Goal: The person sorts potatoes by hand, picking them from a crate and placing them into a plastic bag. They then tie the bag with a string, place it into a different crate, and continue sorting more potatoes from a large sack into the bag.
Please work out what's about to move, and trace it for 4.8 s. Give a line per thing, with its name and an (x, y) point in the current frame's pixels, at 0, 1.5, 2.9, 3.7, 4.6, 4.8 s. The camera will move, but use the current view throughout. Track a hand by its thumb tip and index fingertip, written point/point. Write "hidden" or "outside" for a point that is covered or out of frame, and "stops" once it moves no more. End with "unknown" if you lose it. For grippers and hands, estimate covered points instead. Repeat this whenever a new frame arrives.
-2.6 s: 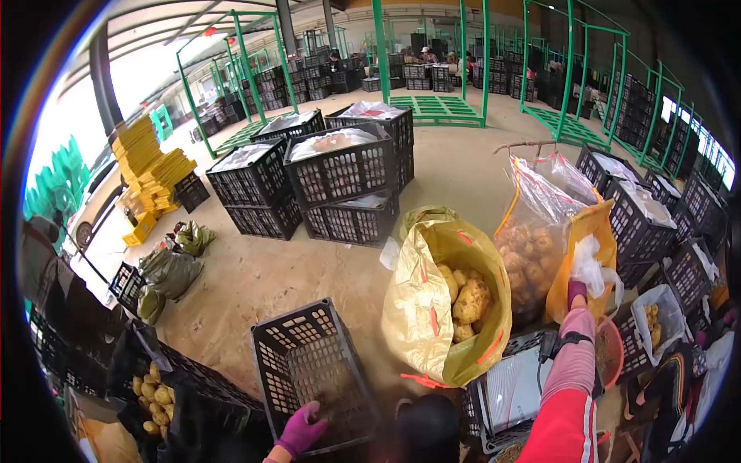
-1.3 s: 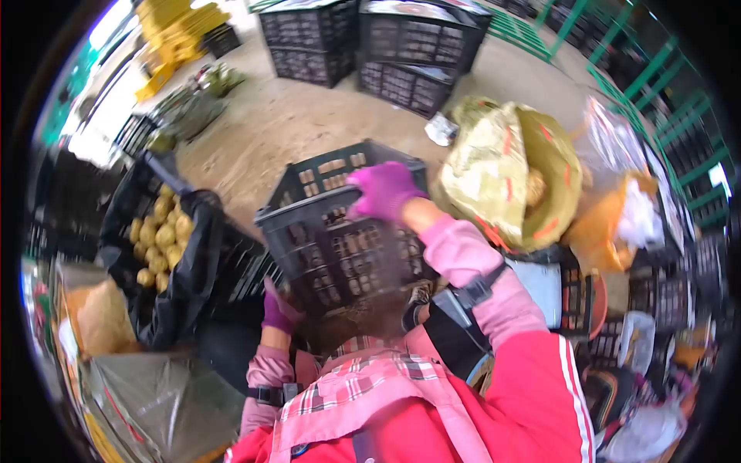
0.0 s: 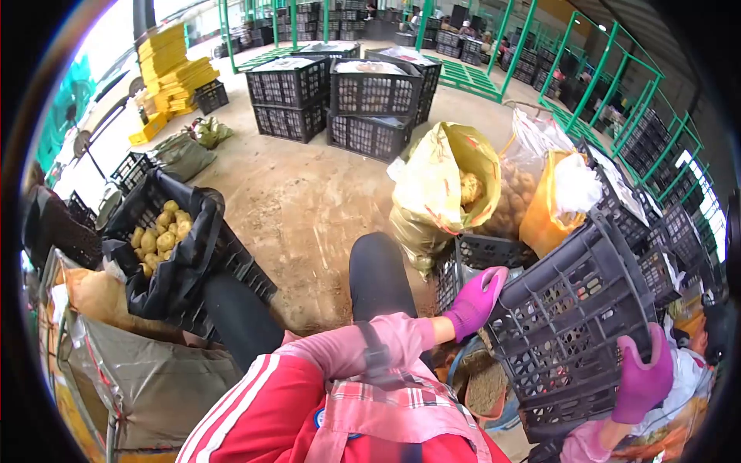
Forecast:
empty black plastic crate: (570, 330) (549, 284) stops
black crate of potatoes with white liner: (375, 88) (375, 88) (374, 90) (320, 142) (299, 202) (304, 205)
left hand: (499, 273)/(501, 268) (337, 190)/(342, 195) (333, 76)/(331, 80) (303, 177)/(312, 193) (277, 217)/(270, 225) (287, 212)/(286, 220)
right hand: (627, 343)/(652, 327) (300, 209)/(303, 211) (408, 77)/(412, 80) (308, 95)/(312, 98) (300, 234)/(298, 229) (305, 239)/(303, 234)

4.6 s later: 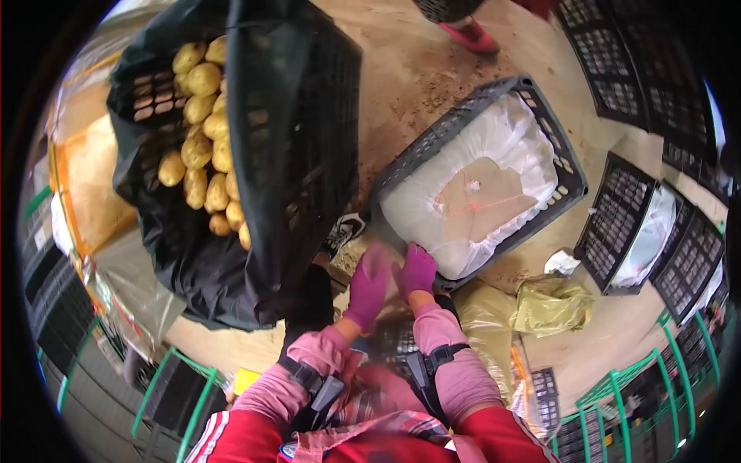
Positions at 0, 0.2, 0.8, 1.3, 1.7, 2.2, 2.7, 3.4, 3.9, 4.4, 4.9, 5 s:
black crate of potatoes with white liner: (477, 188) (477, 192) (472, 199) (409, 259) (393, 273) stops
red tying string: (469, 208) (469, 208) (469, 208) (469, 208) (469, 208) (417, 257) (416, 251) (411, 260) (415, 284) (427, 286) (421, 284) (422, 279)
left hand: (385, 267)/(377, 246) (395, 280)/(395, 263) (353, 346)/(371, 331) (342, 339)/(353, 330) (351, 330)/(359, 323) (371, 307)/(378, 295) (391, 307)/(394, 298) (383, 314)/(383, 307) (381, 318)/(379, 311) (388, 337)/(404, 333) (396, 324)/(402, 317) (396, 321)/(401, 315)
right hand: (397, 261)/(408, 246) (401, 254)/(409, 245) (401, 251)/(410, 246) (347, 297)/(355, 293) (382, 309)/(393, 301) (404, 310)/(407, 302) (404, 310)/(406, 300) (407, 315)/(408, 305) (419, 372)/(413, 364) (424, 367)/(425, 353) (412, 352)/(420, 337) (418, 339)/(436, 327)

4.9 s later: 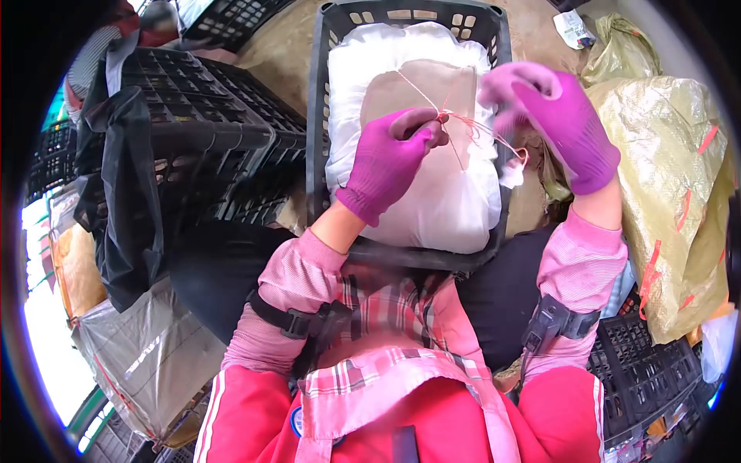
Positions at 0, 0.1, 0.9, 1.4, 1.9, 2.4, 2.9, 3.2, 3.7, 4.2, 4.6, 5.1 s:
red tying string: (461, 119) (460, 119) (375, 301) (378, 321) hidden hidden hidden hidden hidden hidden hidden hidden
white plastic liner: (417, 162) (417, 162) (415, 116) (417, 150) (419, 258) (413, 250) (428, 218) (350, 159) stops
beige cover sheet: (423, 125) (423, 125) (423, 125) (423, 125) (423, 125) (407, 161) (641, 231) (699, 318) (657, 288) (634, 286) (618, 270) (623, 282)
left hand: (441, 129)/(444, 121) (438, 129)/(442, 121) (382, 111)/(387, 93) (368, 311)/(366, 295) (363, 276)/(369, 255) (389, 319)/(406, 289) (382, 300)/(388, 276) (370, 385)/(338, 313) (645, 353)/(679, 309) (622, 306)/(636, 289) (580, 298)/(590, 274) (594, 316)/(616, 276)
right hand: (491, 85)/(487, 84) (482, 82)/(490, 61) (384, 277)/(392, 268) (415, 179)/(434, 111) (401, 342)/(400, 333) (441, 225)/(493, 192) (603, 444)/(634, 407) (620, 371)/(650, 372) (584, 304)/(612, 304) (531, 368)/(560, 361) (522, 358)/(553, 352) (535, 385)/(546, 377)

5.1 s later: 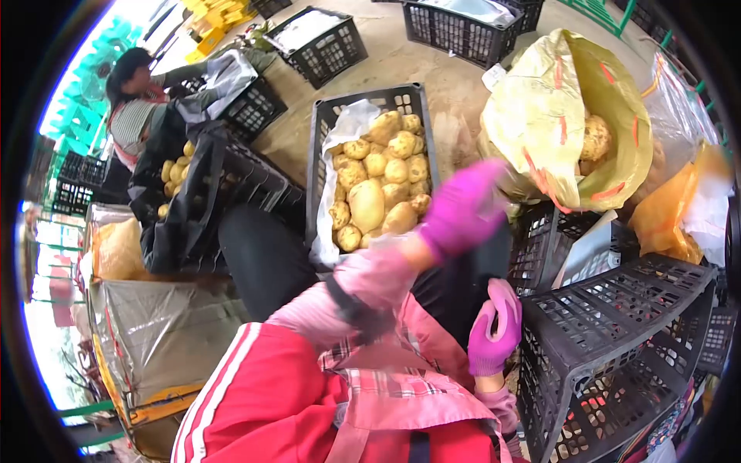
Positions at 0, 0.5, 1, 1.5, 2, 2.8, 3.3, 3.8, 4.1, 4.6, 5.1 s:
large yellow potato: (366, 205) (361, 203) (324, 237) (348, 244) (584, 182) (562, 91) hidden hidden hidden hidden hidden
large yellow potato: (399, 220) (399, 220) (399, 220) (399, 220) (399, 220) (399, 220) (399, 220) (390, 222) (314, 209) (288, 219) (332, 236)
left hand: (501, 215)/(496, 177) (355, 308)/(357, 288) (301, 261)/(298, 233) (307, 266)/(315, 243) (557, 166)/(525, 118) (509, 47)/(507, 59) (316, 111)/(329, 116) (295, 219)/(304, 212) (316, 251)/(300, 203) (277, 220)/(299, 205) (302, 227)/(338, 207)
right hand: (488, 302)/(491, 285) (351, 219)/(353, 185) (330, 237)/(328, 217) (361, 245)/(363, 209) (606, 185)/(607, 181) (549, 94)/(568, 71) (523, 60)/(544, 48) (378, 213)/(404, 195) (327, 204)/(341, 176) (281, 250)/(308, 179) (317, 263)/(333, 206)

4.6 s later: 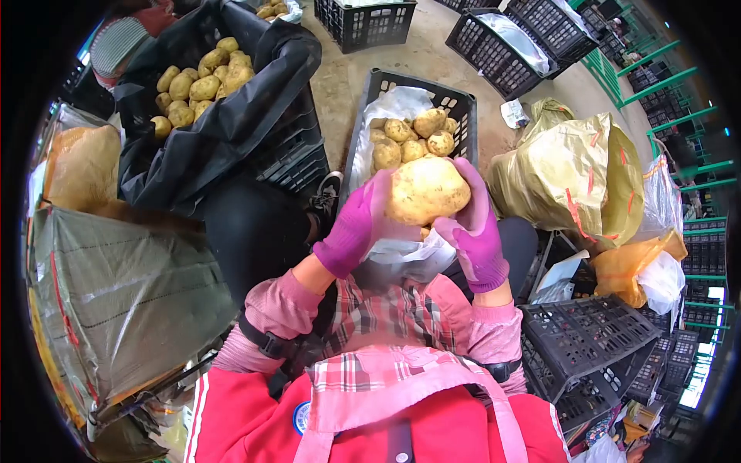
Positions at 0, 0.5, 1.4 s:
large yellow potato: (425, 191) (484, 223) (471, 243)
left hand: (394, 185)/(402, 175) (459, 208)/(469, 196) (439, 213)/(446, 202)
right hand: (436, 225)/(460, 160) (470, 248)/(511, 204) (499, 247)/(497, 216)

